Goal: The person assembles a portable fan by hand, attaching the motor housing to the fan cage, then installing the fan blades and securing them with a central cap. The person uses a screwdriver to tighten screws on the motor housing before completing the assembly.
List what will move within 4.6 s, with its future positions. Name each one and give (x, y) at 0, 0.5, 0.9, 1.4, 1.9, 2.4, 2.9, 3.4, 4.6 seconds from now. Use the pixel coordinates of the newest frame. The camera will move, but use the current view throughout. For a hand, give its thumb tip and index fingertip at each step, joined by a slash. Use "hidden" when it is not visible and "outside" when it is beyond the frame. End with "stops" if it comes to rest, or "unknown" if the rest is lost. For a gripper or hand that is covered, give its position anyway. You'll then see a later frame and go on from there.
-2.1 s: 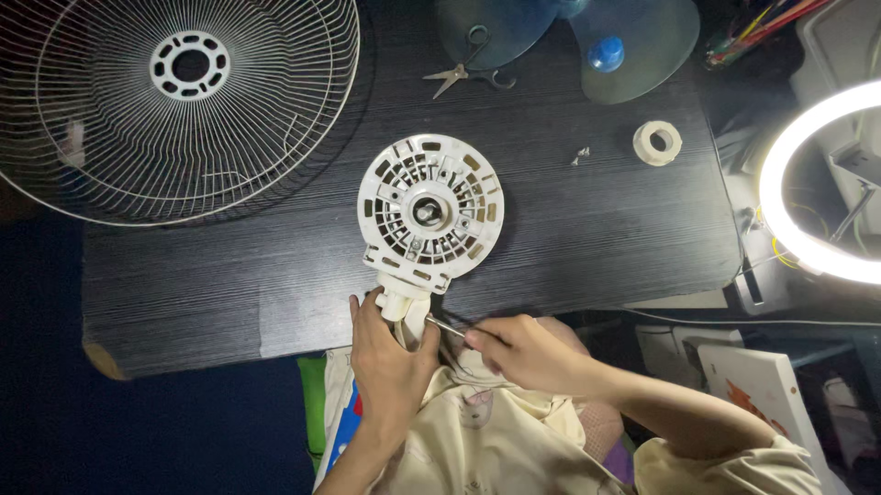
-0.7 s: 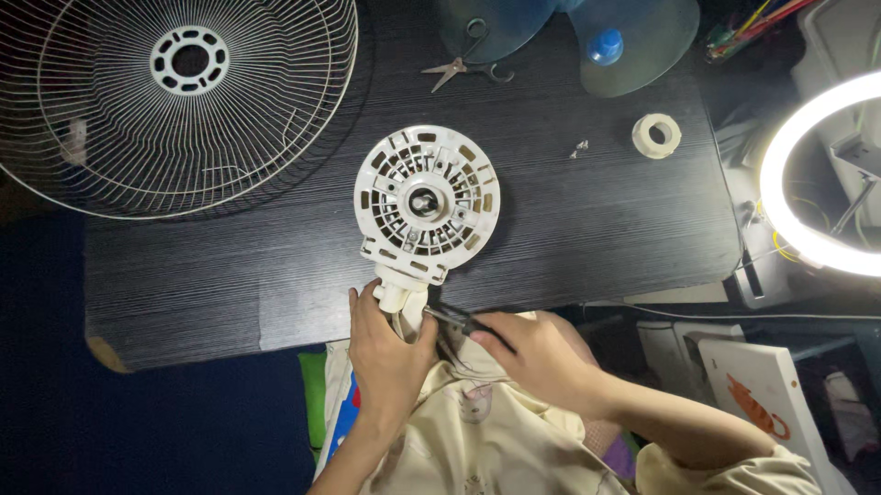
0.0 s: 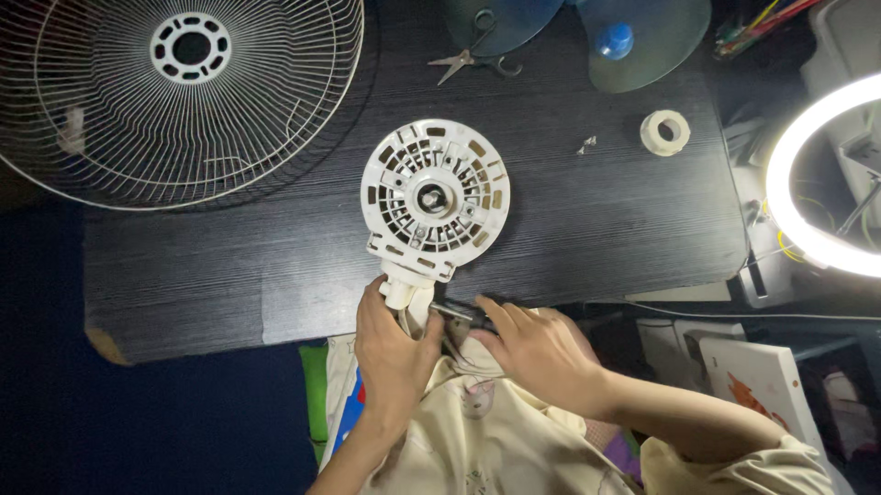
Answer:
white fan motor housing with stand and blue control panel: (429, 216) (438, 212) (438, 215) (440, 214) (438, 213) (454, 223) (461, 215) stops
black-handled screwdriver: (475, 316) (476, 319) (473, 324) (472, 319) (480, 330) (617, 248) (582, 180) (568, 205) (551, 190)
left hand: (432, 312)/(386, 276) (433, 313)/(387, 274) (433, 314)/(393, 276) (434, 313)/(386, 274) (429, 314)/(388, 272) (366, 291)/(362, 229) (384, 288)/(358, 195) (432, 213)/(412, 159) (463, 263)/(387, 210)
right hand: (472, 337)/(481, 295) (468, 326)/(468, 318) (469, 342)/(482, 312) (465, 337)/(470, 300) (473, 344)/(476, 316) (586, 249)/(604, 253) (562, 201)/(557, 150) (535, 217)/(541, 179) (537, 254)/(536, 163)

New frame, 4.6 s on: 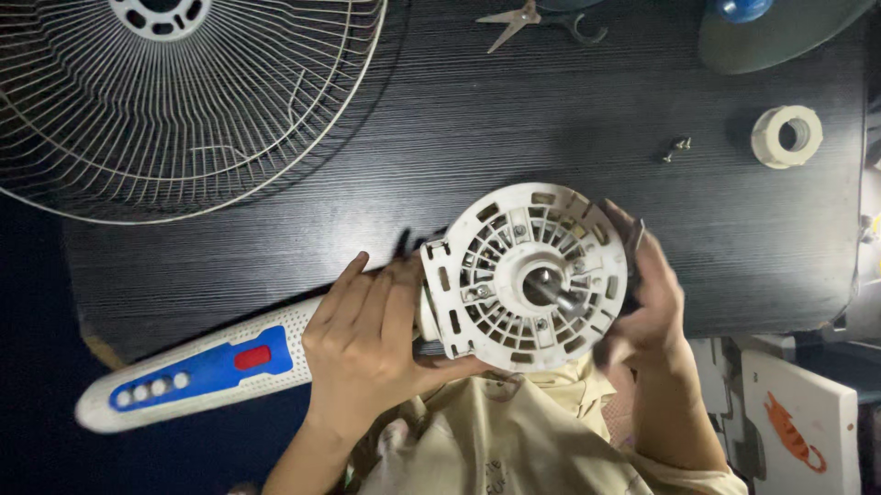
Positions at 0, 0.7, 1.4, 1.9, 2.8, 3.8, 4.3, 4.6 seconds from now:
white fan motor housing with stand and blue control panel: (509, 282) (493, 277) (493, 274) (491, 279) (485, 280) (481, 287) stops
black-handled screwdriver: (632, 268) (614, 245) (736, 236) (696, 167) (591, 357) (757, 320) (684, 412) (676, 388)
small silver screw: (668, 157) (668, 157) (668, 157) (667, 160) (538, 315) (526, 332) (519, 343) (523, 343)
left hand: (502, 358)/(409, 273) (492, 354)/(398, 269) (492, 356)/(406, 234) (494, 346)/(409, 234) (493, 361)/(407, 237) (497, 370)/(402, 243) stops
right hand: (602, 364)/(612, 214) (555, 319)/(587, 197) (716, 272)/(712, 175) (668, 167)/(678, 153) (552, 327)/(544, 306) (768, 421)/(802, 299) (652, 407)/(661, 383) (630, 382)/(649, 364)

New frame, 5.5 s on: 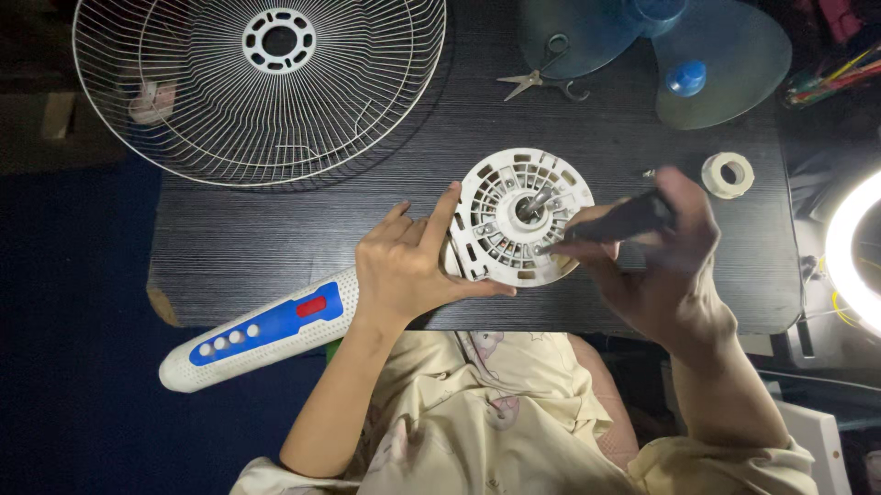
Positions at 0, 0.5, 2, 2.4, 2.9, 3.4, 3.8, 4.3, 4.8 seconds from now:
white fan motor housing with stand and blue control panel: (505, 220) (505, 220) (510, 220) (513, 219) (519, 220) (518, 219) (519, 216) (519, 217) (523, 225)
black-handled screwdriver: (619, 223) (590, 249) (592, 239) (593, 249) (598, 224) (609, 231) (610, 221) (620, 220) (633, 250)
small silver screw: (537, 250) (537, 250) (541, 250) (545, 248) (552, 247) (551, 247) (554, 244) (555, 245) (555, 256)
left hand: (514, 295)/(452, 188) (513, 295)/(452, 185) (519, 297)/(457, 185) (520, 296)/(461, 184) (527, 294)/(469, 182) (525, 293)/(467, 180) (525, 294)/(468, 179) (524, 295)/(468, 178) (517, 296)/(474, 182)
right hand: (574, 238)/(657, 175) (604, 257)/(613, 215) (594, 249)/(613, 206) (594, 238)/(605, 209) (599, 228)/(617, 181) (593, 231)/(636, 177) (603, 231)/(620, 196) (603, 222)/(640, 171) (626, 248)/(668, 209)

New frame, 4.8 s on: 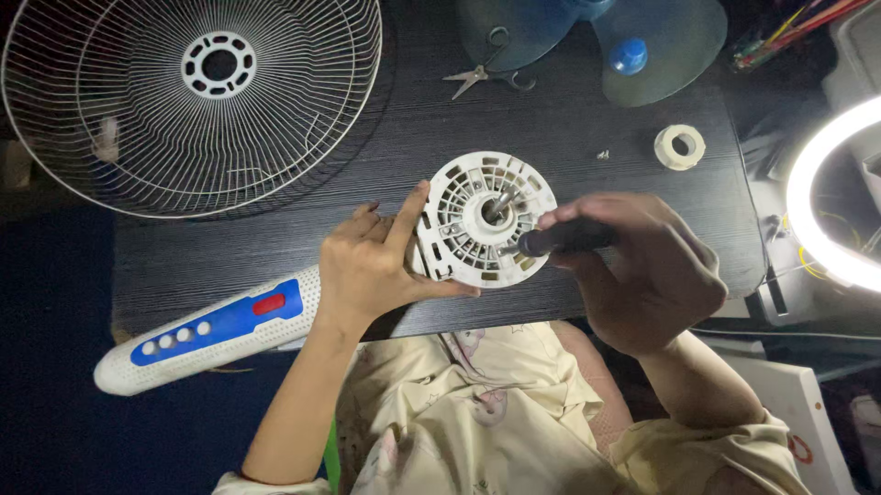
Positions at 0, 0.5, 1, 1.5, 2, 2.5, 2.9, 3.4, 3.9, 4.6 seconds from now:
white fan motor housing with stand and blue control panel: (472, 223) (475, 223) (472, 255) (469, 261) (453, 247) (452, 255) (458, 276) (440, 289) (450, 289) (469, 284)
black-handled screwdriver: (562, 238) (725, 184) (620, 156) (640, 160) (608, 262) (578, 254) (558, 278) (533, 285) (548, 290) (575, 294)
small silver screw: (604, 154) (604, 154) (603, 154) (623, 148) (546, 247) (520, 230) (517, 246) hidden hidden hidden
left hand: (476, 294)/(417, 186) (475, 294)/(425, 181) (460, 310)/(405, 230) (464, 315)/(401, 239) (471, 319)/(388, 227) (465, 324)/(385, 244) (475, 346)/(393, 274) (473, 348)/(369, 287) (483, 381)/(386, 290) (485, 382)/(399, 290)
right hand: (556, 237)/(587, 194) (716, 168)/(730, 149) (597, 165)/(614, 135) (624, 150)/(629, 146) (564, 253)/(561, 240) (538, 237)/(530, 223) (523, 245)/(521, 229) (505, 246)/(503, 233) (521, 250)/(517, 238) (543, 257)/(541, 251)

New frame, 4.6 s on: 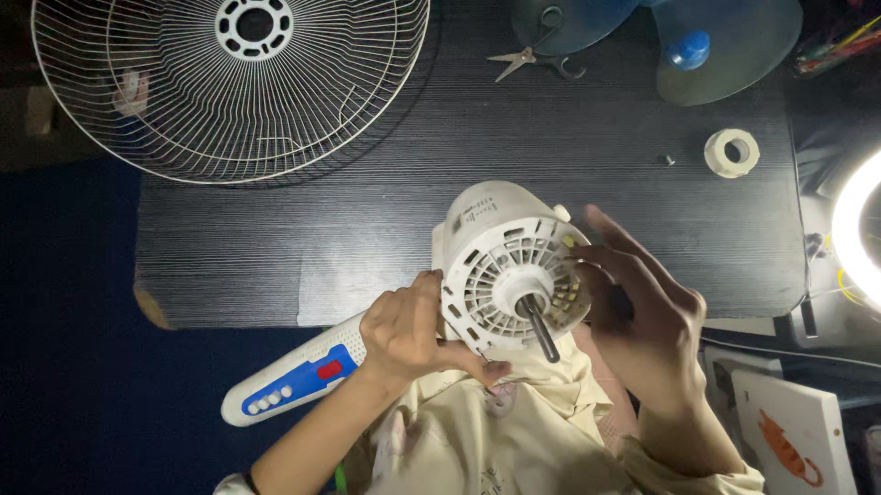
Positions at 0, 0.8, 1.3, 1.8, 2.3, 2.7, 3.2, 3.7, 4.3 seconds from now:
black-handled screwdriver: (619, 302) (672, 337) (660, 324) (687, 338) (627, 303) (629, 301) (625, 312) (595, 303) (604, 318)
left hand: (512, 382)/(430, 280) (509, 368)/(426, 269) (509, 368)/(426, 271) (511, 367)/(427, 273) (512, 367)/(425, 274) (511, 367)/(425, 274) (514, 364)/(426, 275) (519, 370)/(432, 283) (519, 363)/(432, 278)
right hand: (587, 260)/(587, 254) (559, 266)/(566, 245) (557, 259)/(561, 249) (726, 355)/(701, 334) (841, 407)/(737, 381) (845, 426)/(738, 393) (832, 421)/(722, 390) (662, 331)/(663, 319) (635, 400)/(664, 375)

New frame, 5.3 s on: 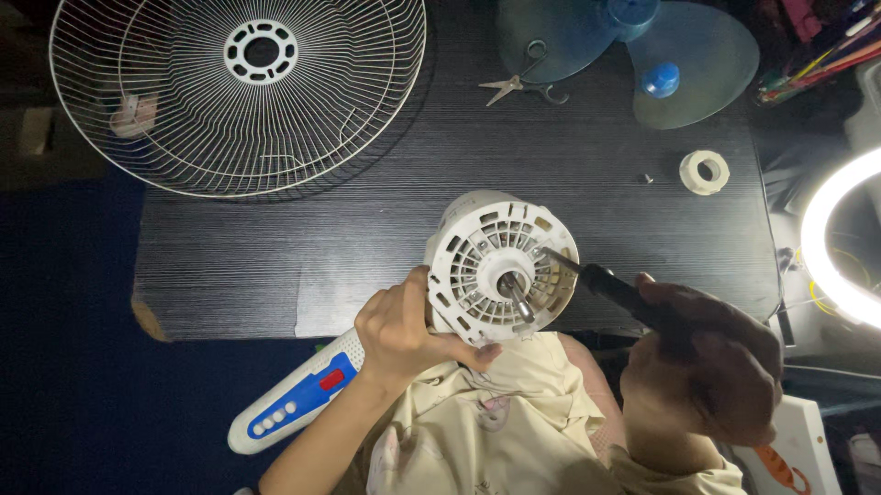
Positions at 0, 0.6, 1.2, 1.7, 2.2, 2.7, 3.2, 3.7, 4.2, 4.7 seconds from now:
white fan motor housing with stand and blue control panel: (489, 275) (490, 276) (491, 276) (503, 281) (512, 281) (510, 279) (508, 274) (509, 281) stops
black-handled screwdriver: (626, 297) (606, 316) (596, 309) (605, 316) (643, 308) (653, 324) (647, 314) (636, 320) (624, 307) (747, 365)
small silver screw: (542, 249) (540, 254) (542, 254) (554, 263) (563, 263) (561, 260) (560, 255) (560, 265) (559, 263) (561, 270)
left hand: (506, 352)/(423, 275) (508, 352)/(424, 275) (509, 354)/(425, 275) (519, 360)/(436, 287) (528, 359)/(444, 292) (527, 356)/(443, 282) stops
right hand: (693, 340)/(732, 336) (635, 355)/(660, 338) (642, 318)/(642, 324) (603, 326)/(671, 322) (680, 317)/(728, 336) (689, 341)/(709, 346) (650, 326)/(710, 324) (627, 340)/(655, 349) (600, 331)/(678, 338) (709, 312)/(772, 298)

